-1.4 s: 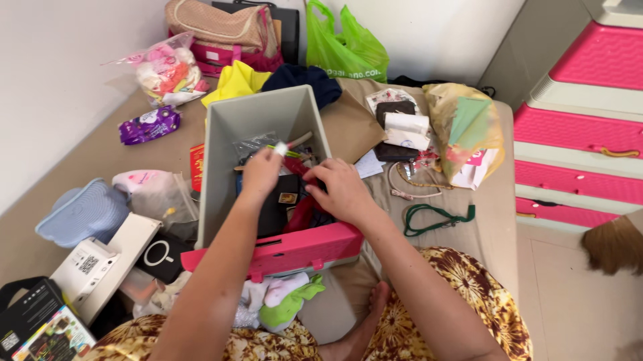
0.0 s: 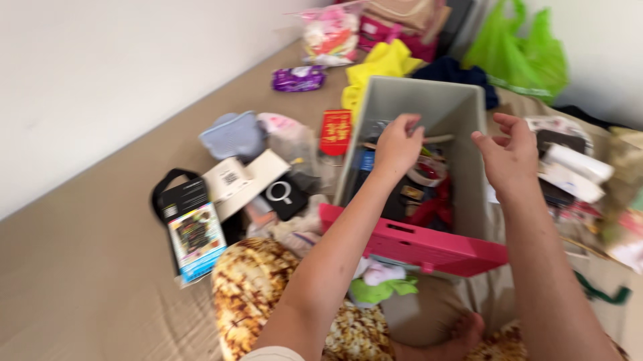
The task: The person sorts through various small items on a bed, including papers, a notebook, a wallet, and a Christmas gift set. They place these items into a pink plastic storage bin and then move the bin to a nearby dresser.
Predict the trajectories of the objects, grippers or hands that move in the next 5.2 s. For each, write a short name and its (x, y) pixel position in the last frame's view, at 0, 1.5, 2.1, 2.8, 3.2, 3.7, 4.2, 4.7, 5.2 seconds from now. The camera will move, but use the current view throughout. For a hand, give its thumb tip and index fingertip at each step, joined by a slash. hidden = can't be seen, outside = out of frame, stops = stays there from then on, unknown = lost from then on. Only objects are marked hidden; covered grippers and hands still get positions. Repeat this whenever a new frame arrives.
colorful scratch-art notebook pack: (193, 231) (354, 147) (379, 181) (375, 178) (375, 178) (375, 178) hidden hidden hidden
white cardboard packages with QR code: (242, 182) (242, 182) (242, 182) (237, 188) (244, 187) (242, 176) (394, 152) (381, 174) (376, 169)
left hand: (419, 130)/(414, 119) (354, 147)/(349, 134) (374, 124)/(374, 131) (240, 182)/(226, 158) (240, 206)/(217, 177) (237, 168)/(239, 172) (384, 138)/(376, 136) (387, 146)/(376, 146) (387, 168)/(373, 164)
right hand: (479, 138)/(498, 122) (386, 144)/(388, 126) (387, 185)/(383, 181) (264, 185)/(268, 178) (245, 195)/(247, 200) (251, 170)/(247, 171) (407, 139)/(397, 142) (373, 184)/(392, 186) (367, 196)/(375, 198)

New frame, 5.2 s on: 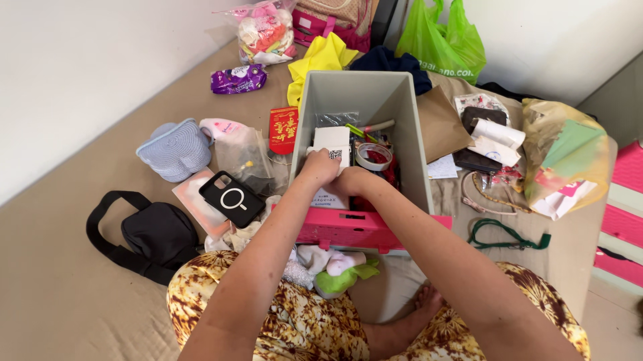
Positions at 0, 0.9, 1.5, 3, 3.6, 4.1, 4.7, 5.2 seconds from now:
white cardboard packages with QR code: (330, 160) (344, 164) stops
black phone case with white ring: (232, 199) (232, 199) (232, 199) (302, 116) (362, 200) (382, 202) (382, 202) hidden
orange and clear phone case package: (198, 201) (198, 201) (198, 201) (221, 145) (343, 135) (381, 128) (403, 138) (380, 173)
left hand: (339, 158)/(326, 157) (286, 158)/(268, 133) (203, 149)/(217, 143) (205, 164)/(214, 155) (318, 141)/(327, 142) (358, 126)/(365, 128) (393, 126)/(397, 128) (380, 176)/(356, 164)
right hand: (324, 188)/(332, 189) (289, 140)/(266, 140) (269, 121)/(258, 131) (302, 152)/(307, 148) (367, 211)/(377, 205) (426, 154)/(431, 138) (423, 154)/(432, 140) (405, 181)/(407, 161)

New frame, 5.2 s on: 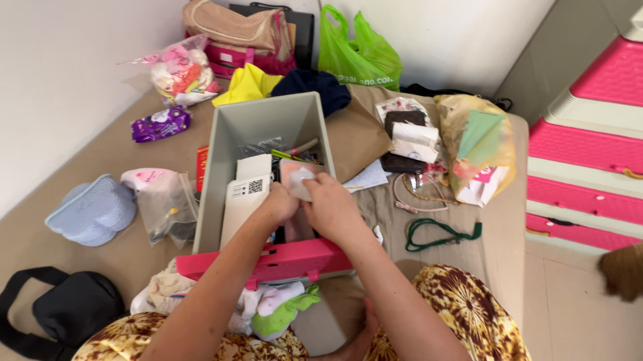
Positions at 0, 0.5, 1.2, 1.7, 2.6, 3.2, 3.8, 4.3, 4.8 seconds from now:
brown paper envelope: (356, 137) (356, 137) (360, 131) (392, 88) (252, 169) (268, 193) (269, 200) (263, 192) (263, 192)
left hand: (299, 198)/(277, 190) (311, 153)/(296, 139) (345, 114)/(350, 119) (344, 103)/(323, 101) (246, 162)/(217, 144) (282, 178)/(260, 156) (287, 198)/(272, 163) (295, 167)/(269, 135) (392, 128)/(381, 125)
right hand: (306, 203)/(305, 183) (314, 178)/(316, 159) (359, 154)/(368, 148) (412, 107)/(424, 89) (276, 202)/(287, 181) (273, 220)/(286, 218) (282, 215)/(297, 164) (296, 187)/(299, 162) (410, 160)/(426, 137)

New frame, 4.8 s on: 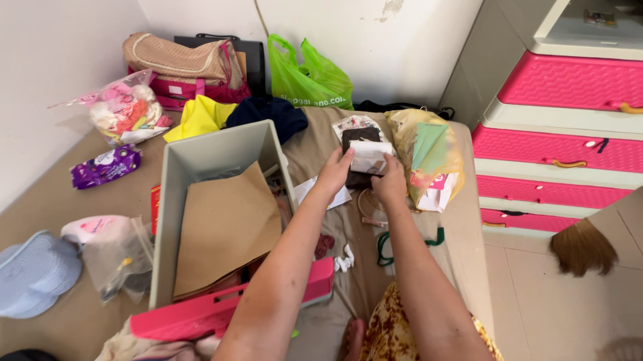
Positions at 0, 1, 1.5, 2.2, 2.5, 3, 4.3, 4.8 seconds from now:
folded white envelope: (370, 157) (337, 146) (359, 154) (248, 197) (240, 228) (242, 227) (257, 203) (259, 211)
left hand: (352, 150)/(342, 147) (325, 137)/(328, 133) (351, 148)/(354, 145) (242, 192)/(212, 156) (238, 239)/(238, 201) (270, 258)/(237, 201) (260, 242)/(270, 191) (281, 240)/(270, 202)
right hand: (375, 179)/(386, 154) (379, 181)/(371, 173) (380, 160)/(379, 149) (273, 220)/(260, 183) (263, 231)/(248, 211) (256, 215)/(269, 194) (268, 216)/(279, 189) (257, 207)/(267, 197)

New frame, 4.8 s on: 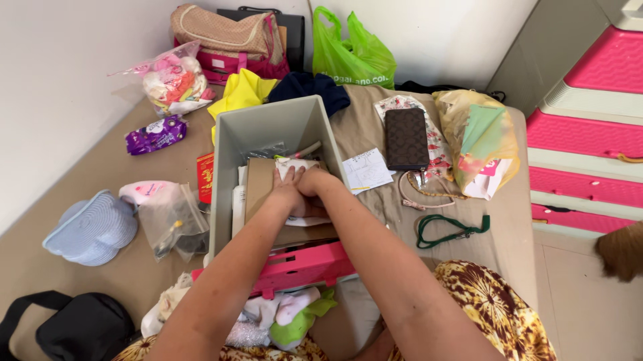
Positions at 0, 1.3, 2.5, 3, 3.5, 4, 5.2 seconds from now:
folded white envelope: (299, 186) (308, 170) stops
dark brown zip wallet: (406, 138) (407, 137) (304, 146) (272, 193) (260, 203) (278, 195) (290, 189)
left hand: (320, 214)/(309, 178) (401, 125)/(386, 122) (313, 162)/(287, 121) (256, 220)/(266, 185) (258, 237)/(269, 202) (277, 239)/(287, 214) (289, 236)/(291, 225)
right hand: (297, 181)/(305, 173) (403, 158)/(435, 155) (324, 229)/(333, 176) (307, 247)/(301, 214) (300, 245)/(293, 213) (309, 213)/(312, 200) (325, 205)/(328, 197)

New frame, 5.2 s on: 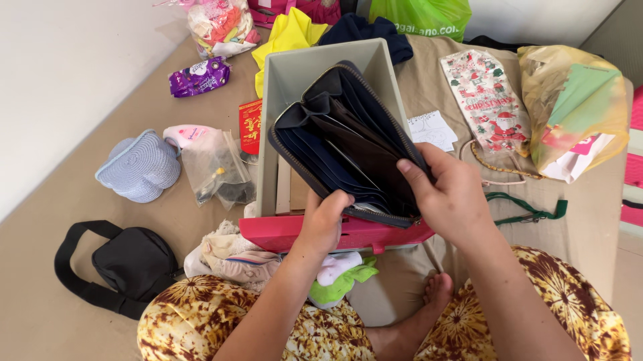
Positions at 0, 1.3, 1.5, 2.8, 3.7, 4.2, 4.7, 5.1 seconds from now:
dark brown zip wallet: (350, 145) (338, 154) (338, 154) (313, 165) (322, 168) (329, 166) (321, 166) (328, 175)
left hand: (346, 196)/(350, 185) (339, 181)/(338, 169) (336, 182)/(333, 166) (343, 171)/(326, 143) (348, 178)/(324, 146) (338, 177)/(326, 154) (346, 171)/(333, 151) (339, 183)/(333, 161)
right hand: (403, 164)/(403, 156) (386, 171)/(383, 163) (386, 170)/(385, 161) (305, 159)/(291, 134) (301, 155)/(302, 143) (381, 205)/(373, 198) (371, 203)/(360, 186) (395, 177)/(389, 171)

